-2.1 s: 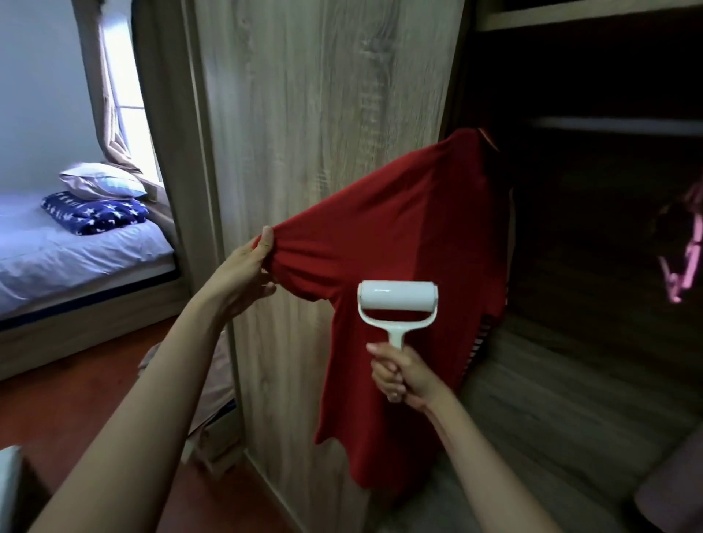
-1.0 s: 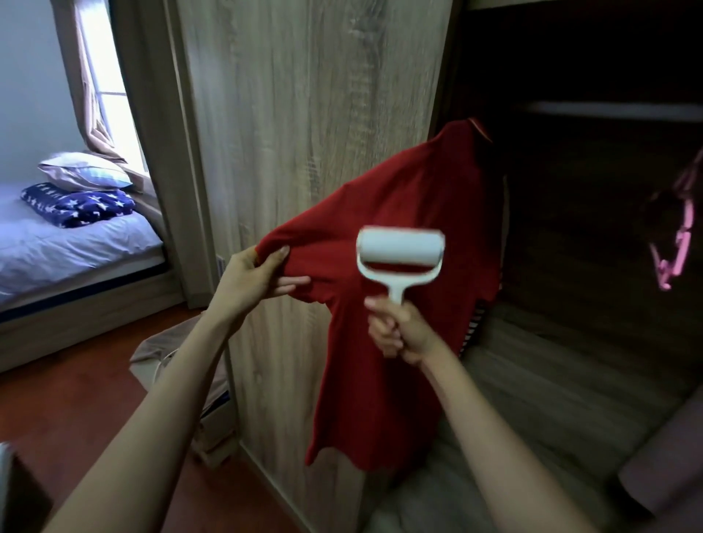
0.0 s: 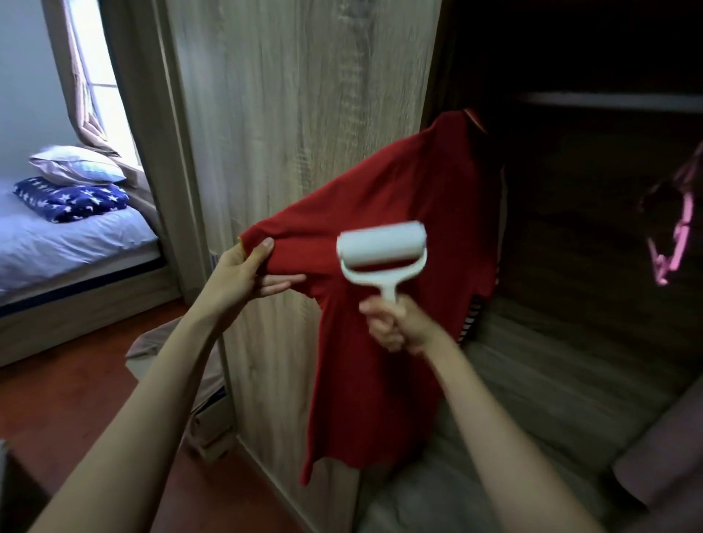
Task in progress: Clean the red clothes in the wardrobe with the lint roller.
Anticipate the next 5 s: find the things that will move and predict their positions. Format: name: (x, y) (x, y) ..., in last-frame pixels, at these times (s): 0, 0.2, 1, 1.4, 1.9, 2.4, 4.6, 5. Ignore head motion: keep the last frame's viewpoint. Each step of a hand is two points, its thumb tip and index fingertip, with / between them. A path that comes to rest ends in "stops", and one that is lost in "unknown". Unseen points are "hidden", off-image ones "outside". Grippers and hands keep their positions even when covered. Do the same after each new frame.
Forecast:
white lint roller: (384, 263) (383, 278) (449, 195) (348, 230) (358, 219) (435, 175) hidden (394, 276)
left hand: (275, 238)/(284, 233) (271, 237)/(280, 232) (268, 226)/(275, 225) (263, 243)/(274, 236) (263, 243)/(272, 243) (260, 240)/(269, 240) unknown
right hand: (357, 309)/(390, 322) (356, 325)/(387, 339) (402, 248)/(436, 261) (328, 277)/(355, 283) (336, 269)/(355, 282) (401, 222)/(439, 241) unknown

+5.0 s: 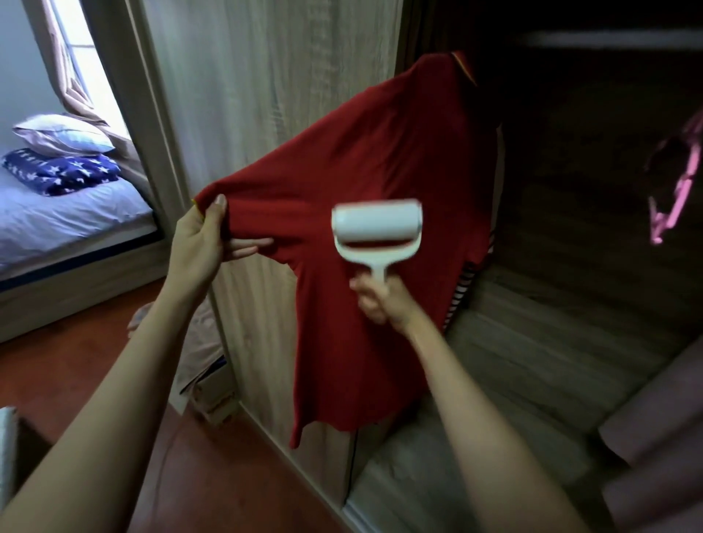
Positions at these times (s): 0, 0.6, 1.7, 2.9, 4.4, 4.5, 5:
white lint roller: (377, 241) (351, 319) (349, 193) (471, 132) (534, 441) (563, 503) hidden
red polo shirt: (384, 225) (374, 227) (377, 231) (379, 232) (433, 257) stops
left hand: (223, 196)/(236, 200) (211, 185)/(227, 188) (219, 195)/(234, 198) (227, 196)/(240, 199) (383, 419)/(392, 414) (395, 448)/(406, 443) outside
right hand: (350, 283)/(368, 294) (341, 357)/(353, 370) (329, 244)/(353, 256) (429, 185)/(446, 192) (486, 464)/(515, 502) (505, 520)/outside unknown

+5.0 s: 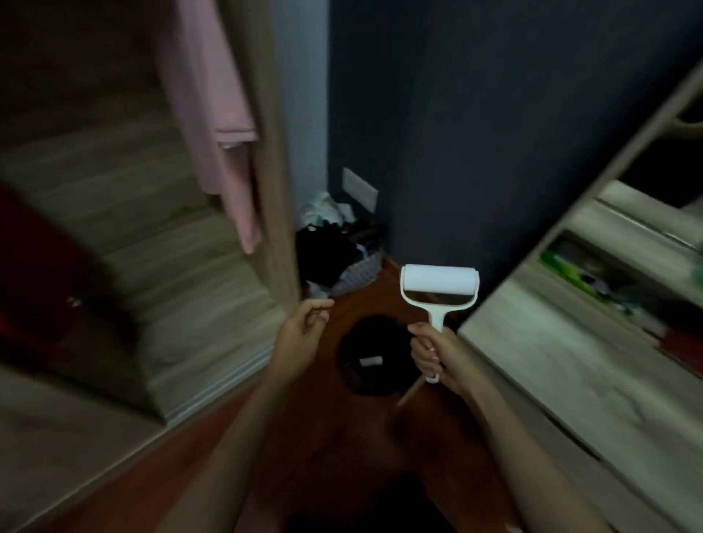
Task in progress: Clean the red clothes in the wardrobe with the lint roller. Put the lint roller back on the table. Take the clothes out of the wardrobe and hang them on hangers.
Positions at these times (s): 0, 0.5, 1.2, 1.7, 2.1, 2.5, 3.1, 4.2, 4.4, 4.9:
white lint roller: (438, 297) (662, 367) (659, 381) (653, 383) (665, 384) (690, 392) hidden hidden hidden hidden
left hand: (324, 316)/(333, 309) (545, 349)/(548, 340) (572, 375)/(559, 345) (573, 376)/(559, 346) (563, 381)/(556, 353) (516, 352)/(520, 335) (203, 203)/(205, 175) unknown
right hand: (407, 330)/(432, 347) (611, 386)/(633, 406) (641, 399)/(640, 398) (653, 411)/(655, 403) (658, 409)/(681, 404) (607, 375)/(604, 357) (309, 195)/(297, 176) unknown

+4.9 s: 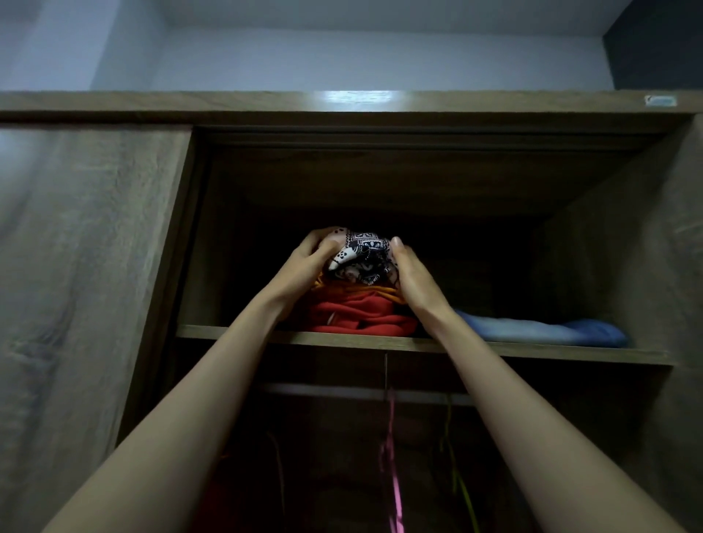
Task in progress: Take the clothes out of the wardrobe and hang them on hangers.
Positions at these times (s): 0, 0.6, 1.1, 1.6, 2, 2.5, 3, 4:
black-and-white patterned garment: (360, 258) (367, 293) (364, 307) (455, 288) (529, 265) (515, 307) (533, 309) (533, 309)
orange garment: (358, 291) (358, 291) (358, 291) (358, 291) (358, 291) (358, 291) (358, 291) (345, 276)
left hand: (342, 240)/(342, 228) (363, 262)/(331, 224) (365, 285)/(347, 233) (443, 269)/(441, 213) (517, 250)/(505, 223) (502, 289)/(488, 269) (408, 275)/(413, 237) (327, 264)/(336, 253)
right hand: (388, 232)/(375, 244) (386, 259)/(407, 266) (388, 270)/(408, 250) (477, 268)/(486, 227) (548, 246)/(539, 221) (552, 307)/(547, 283) (465, 262)/(459, 240) (380, 266)/(373, 253)

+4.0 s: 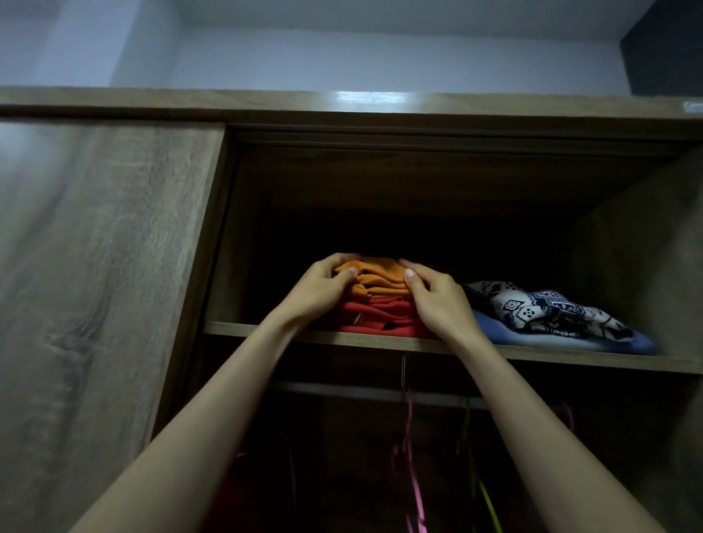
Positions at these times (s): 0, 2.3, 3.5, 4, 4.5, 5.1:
orange garment: (376, 278) outside outside outside outside outside
left hand: (355, 265)/(362, 254) outside outside outside outside outside
right hand: (408, 268)/(400, 255) outside outside outside outside outside

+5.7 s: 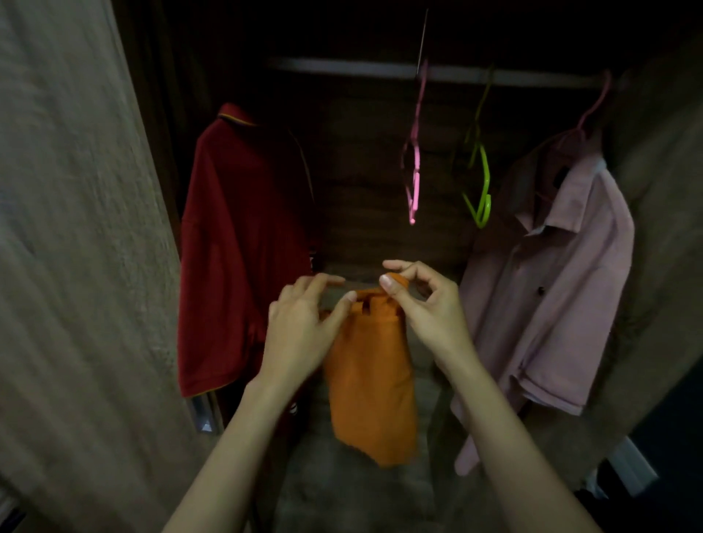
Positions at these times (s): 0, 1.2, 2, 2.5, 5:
orange garment: (370, 374) (381, 377) (382, 394) (368, 393) hidden
left hand: (353, 295)/(345, 282) (373, 284)/(371, 290) (382, 295)/(392, 293) (352, 288)/(373, 292) unknown
right hand: (383, 281)/(389, 290) (434, 254)/(437, 269) (422, 284)/(390, 285) (408, 307)/(396, 295) (481, 154)/(508, 149)

